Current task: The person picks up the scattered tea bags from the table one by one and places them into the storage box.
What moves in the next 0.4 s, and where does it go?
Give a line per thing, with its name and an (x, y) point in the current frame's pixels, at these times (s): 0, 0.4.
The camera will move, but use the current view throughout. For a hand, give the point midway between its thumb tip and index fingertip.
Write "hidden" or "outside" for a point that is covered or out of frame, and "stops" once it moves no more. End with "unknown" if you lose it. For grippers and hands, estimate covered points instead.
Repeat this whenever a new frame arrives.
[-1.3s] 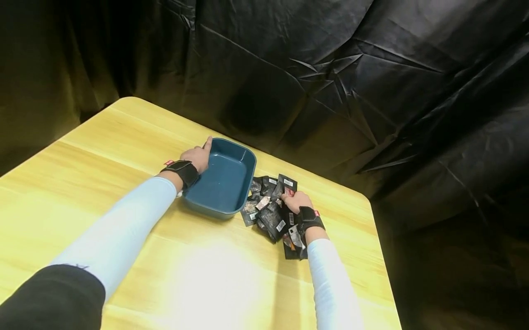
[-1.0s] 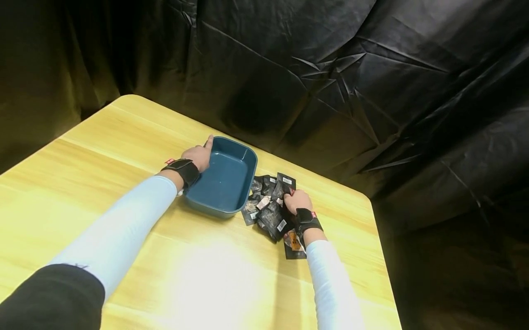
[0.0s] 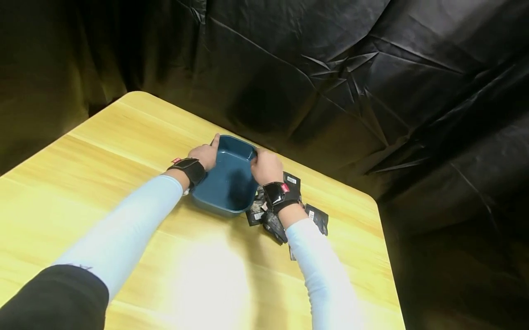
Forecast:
red and black tea bag: (255, 163) (227, 176)
right hand: (250, 159) (224, 161)

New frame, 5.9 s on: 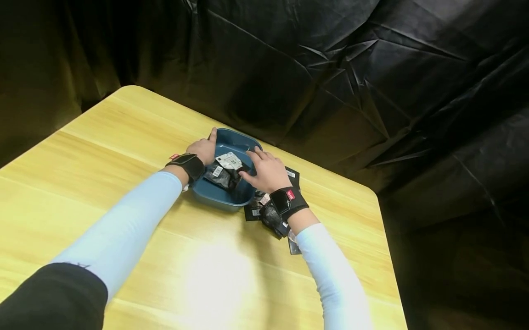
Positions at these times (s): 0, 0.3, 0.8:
orange label tea bag: (294, 244) (294, 244) (303, 237)
right hand: (237, 163) (260, 180) (295, 222)

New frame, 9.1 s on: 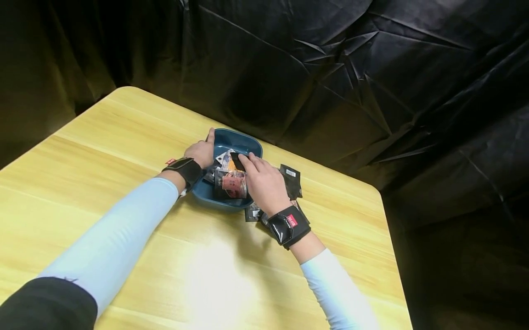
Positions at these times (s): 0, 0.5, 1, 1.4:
black tea bag with barcode: (239, 162) (226, 190) stops
right hand: (237, 164) (221, 177) (267, 188) (281, 211)

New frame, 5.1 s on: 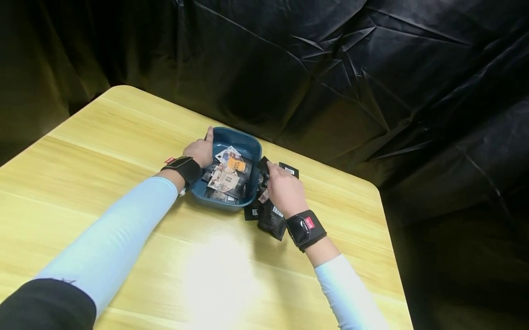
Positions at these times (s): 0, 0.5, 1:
black tea bag with barcode: (264, 168) (237, 179) (225, 188)
right hand: (264, 170) (234, 173) (261, 216)

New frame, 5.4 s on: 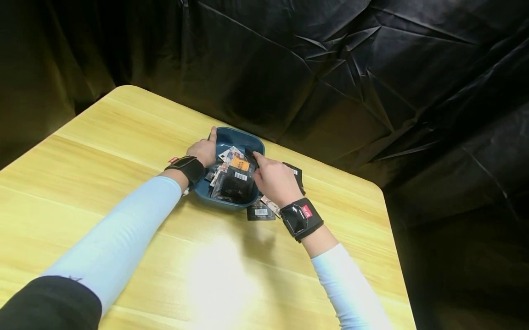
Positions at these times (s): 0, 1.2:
right hand: (249, 160) (280, 193)

